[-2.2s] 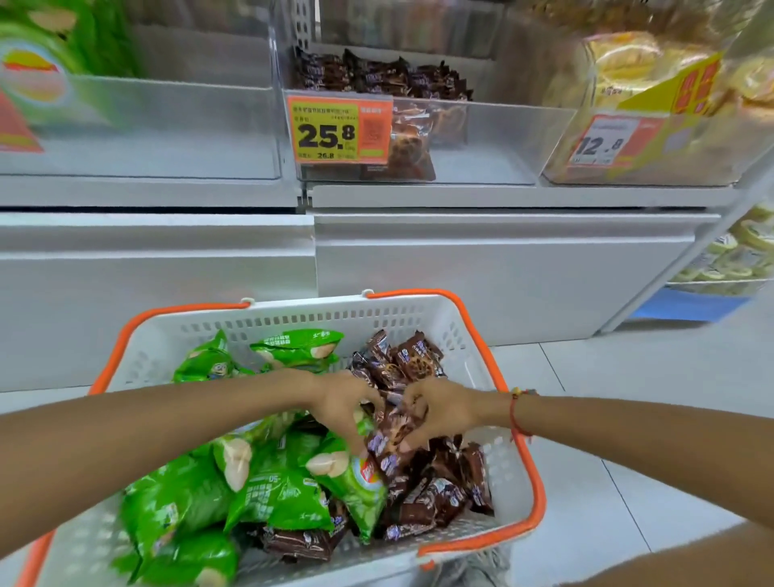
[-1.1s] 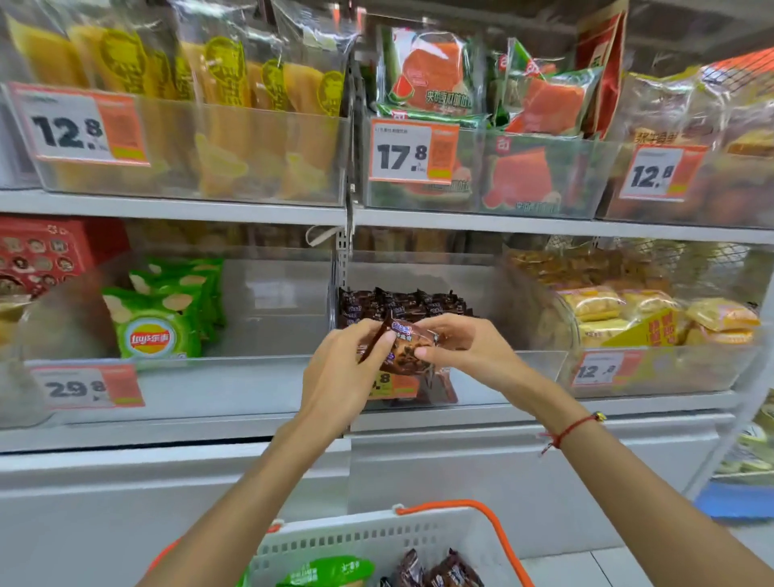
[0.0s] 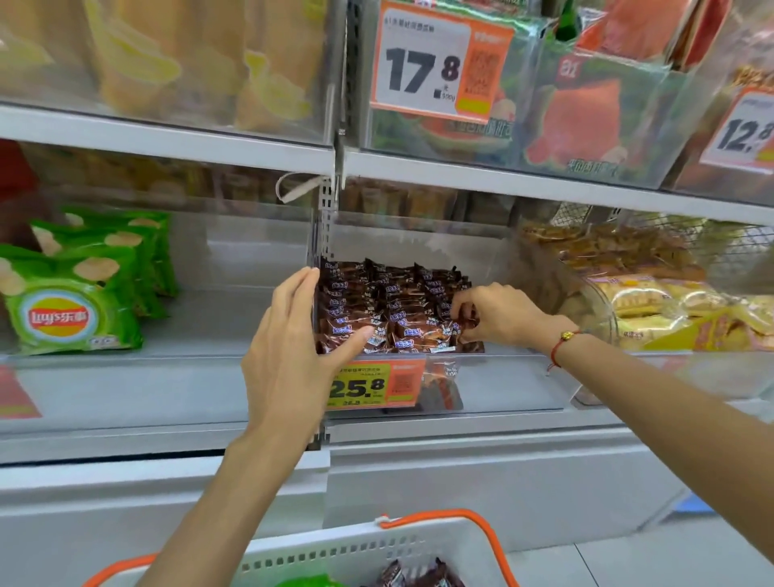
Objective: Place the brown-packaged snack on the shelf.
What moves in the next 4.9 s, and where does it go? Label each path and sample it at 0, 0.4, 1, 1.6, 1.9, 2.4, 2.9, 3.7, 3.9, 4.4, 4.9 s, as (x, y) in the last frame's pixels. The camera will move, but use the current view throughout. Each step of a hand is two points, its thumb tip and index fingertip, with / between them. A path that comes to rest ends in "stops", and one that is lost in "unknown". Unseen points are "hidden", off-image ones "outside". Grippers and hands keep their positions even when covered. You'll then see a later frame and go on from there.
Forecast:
brown cookie snack packet: hidden hidden hidden hidden outside outside (428, 582) (483, 380) (515, 305) (468, 335) (467, 341)
left hand: (372, 323)/(316, 262) (371, 328)/(318, 264) (408, 514)/(413, 485) outside outside outside (412, 572)/(415, 555) (337, 312)/(306, 259) (345, 308)/(323, 286) (384, 355)/(317, 270) (387, 351)/(310, 270)
right hand: (457, 334)/(451, 313) (471, 333)/(464, 309) (471, 549)/(456, 527) outside outside outside (433, 572)/(427, 560) (500, 368)/(495, 355) (528, 298)/(525, 287) (477, 348)/(473, 335) (472, 344)/(462, 331)

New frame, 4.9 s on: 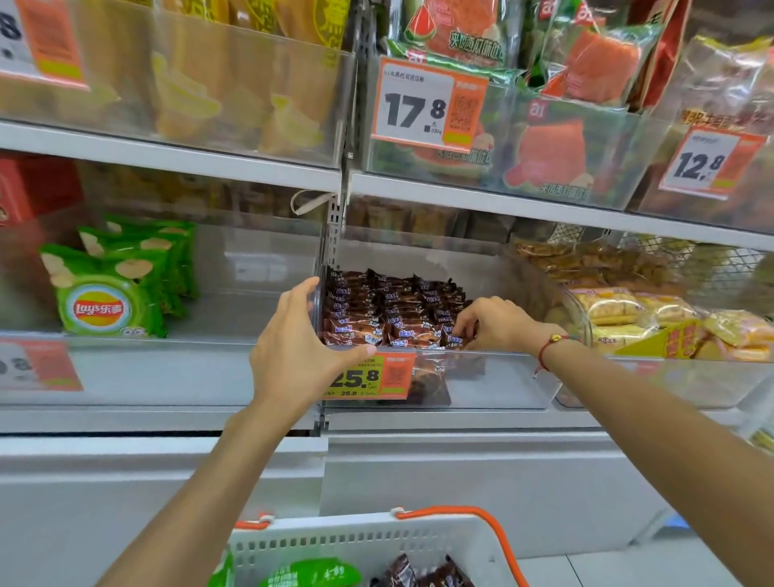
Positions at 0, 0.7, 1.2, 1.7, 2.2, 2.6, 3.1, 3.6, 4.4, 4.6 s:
brown cookie snack packet: hidden hidden hidden outside (415, 456) (411, 384) (416, 398) (493, 308) (460, 348) (465, 351)
left hand: (380, 343)/(317, 272) (364, 343)/(318, 283) (390, 525)/(394, 503) outside (403, 482)/(411, 433) (398, 392)/(420, 395) (411, 388)/(414, 371) (372, 338)/(335, 265) (363, 345)/(323, 276) (363, 345)/(330, 277)
right hand: (461, 347)/(453, 335) (438, 534)/(425, 524) outside outside (415, 435)/(414, 440) (434, 383)/(439, 373) (406, 424)/(431, 355) (487, 320)/(505, 296) (461, 342)/(454, 336) (466, 344)/(455, 340)

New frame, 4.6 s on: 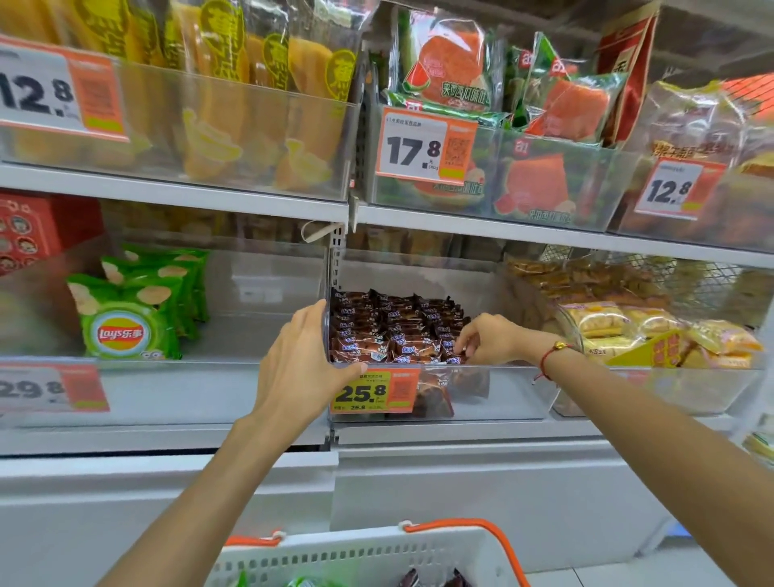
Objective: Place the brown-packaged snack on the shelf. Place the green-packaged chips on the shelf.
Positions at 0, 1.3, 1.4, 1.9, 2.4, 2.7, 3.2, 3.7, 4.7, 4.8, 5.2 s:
green Lay's chip bag: (308, 582) outside outside (356, 529) (277, 450) (124, 294) (98, 336) (77, 334) (91, 323) stops
left hand: (372, 362)/(339, 299) outside/(347, 576) outside/(359, 573) (370, 472)/(350, 455) (233, 307)/(223, 318) (19, 320)/outside (47, 325)/outside (73, 340)/outside outside outside outside
right hand: (466, 358)/(456, 355) outside outside/(378, 558) (371, 487)/(365, 471) (308, 431)/(310, 398) (164, 297)/(188, 265) (126, 333)/(140, 270) (102, 333)/(102, 303) outside outside outside

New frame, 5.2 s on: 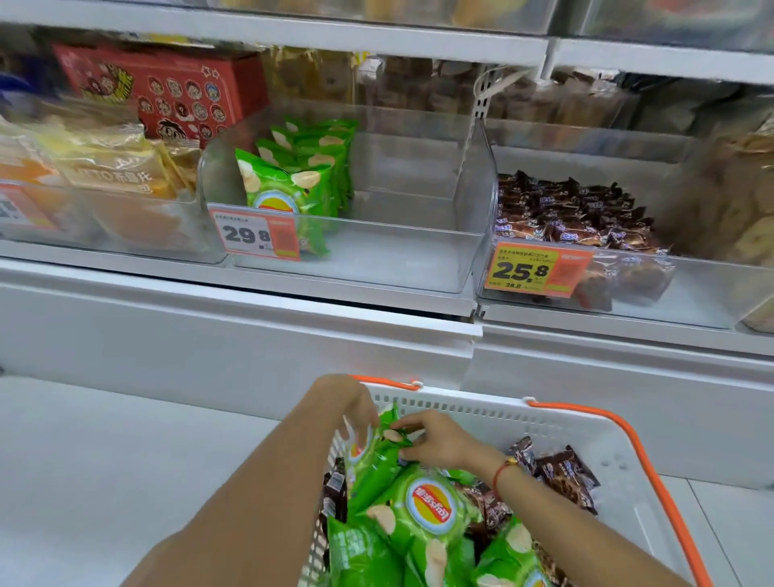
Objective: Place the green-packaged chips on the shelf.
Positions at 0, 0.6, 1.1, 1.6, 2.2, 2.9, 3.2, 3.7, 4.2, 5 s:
green Lay's chip bag: (373, 460) (391, 302) (268, 142) (266, 171) (255, 197) (274, 202) stops
green Lay's chip bag: (428, 507) (428, 507) (428, 507) (428, 507) (428, 507) (428, 507) (423, 502) (431, 500) (464, 391) (371, 179)
left hand: (364, 443)/(374, 420) (382, 264)/(391, 268) (263, 129)/(259, 122) (253, 128)/(229, 101) (242, 184)/(210, 159) (401, 279)/(404, 271) (387, 460)/(385, 436) (425, 471)/(424, 444) (464, 391)/(422, 394) (276, 130)/(270, 113)
right hand: (398, 453)/(388, 422) (443, 285)/(421, 248) (289, 123)/(318, 109) (285, 169)/(284, 137) (270, 199)/(265, 187) (434, 333)/(418, 333) (431, 468)/(431, 457) (438, 495)/(458, 482) (473, 409)/(475, 423) (372, 146)/(414, 161)

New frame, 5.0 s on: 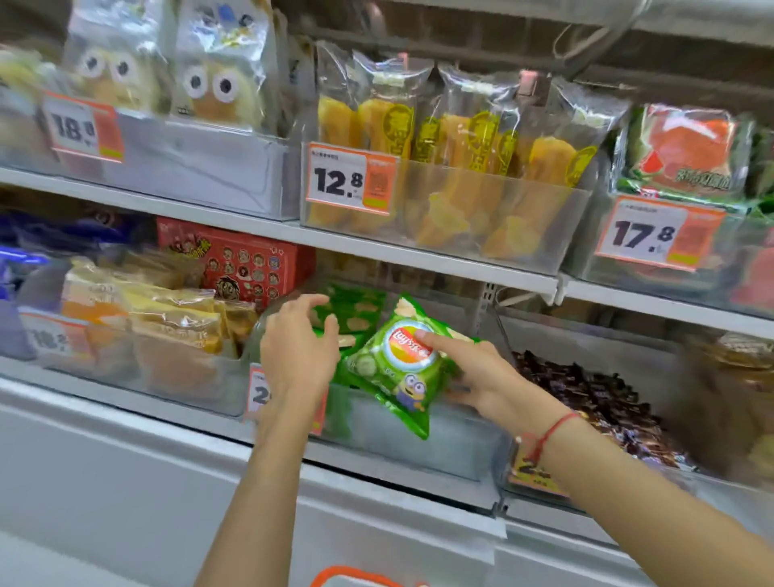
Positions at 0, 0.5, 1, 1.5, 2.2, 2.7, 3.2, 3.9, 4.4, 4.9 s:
green Lay's chip bag: (405, 359) (398, 351) (411, 339) (399, 338) (408, 326) stops
green Lay's chip bag: outside outside outside outside outside outside outside (451, 583) (444, 394) (404, 347)
left hand: (331, 312)/(327, 297) (331, 338)/(328, 349) (328, 339)/(328, 347) (330, 335)/(331, 345) (392, 318)/(392, 315) outside outside (432, 511)/(419, 513) (383, 359)/(385, 342) (346, 367)/(344, 337)
right hand: (410, 334)/(440, 342) (401, 341)/(413, 318) (415, 332)/(412, 299) (403, 333)/(400, 306) (422, 350)/(414, 335) outside outside (481, 540)/(470, 539) (452, 376)/(457, 346) (414, 314)/(439, 315)

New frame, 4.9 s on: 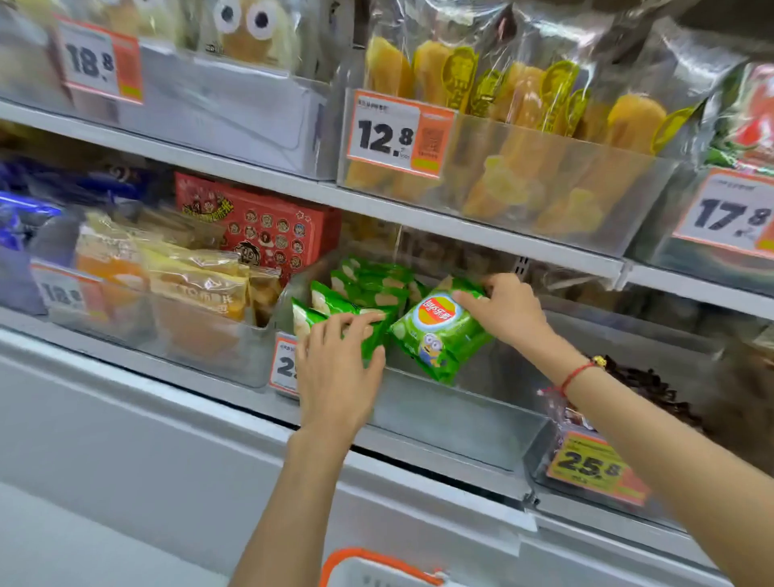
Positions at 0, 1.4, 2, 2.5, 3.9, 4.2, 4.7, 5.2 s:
green Lay's chip bag: (439, 327) (421, 333) (420, 317) stops
green Lay's chip bag: outside outside outside outside hidden (750, 423) (437, 351) (419, 352)
left hand: (378, 344)/(377, 312) (380, 344)/(377, 308) (466, 499)/(467, 473) outside (514, 390)/(478, 421) (433, 317)/(428, 331) (373, 344)/(367, 314) (371, 343)/(367, 314)
right hand: (450, 292)/(474, 295) (425, 338)/(426, 287) (505, 559)/(500, 542) outside (533, 451)/(528, 392) (518, 363)/(542, 302) (430, 348)/(437, 301) (414, 343)/(419, 302)

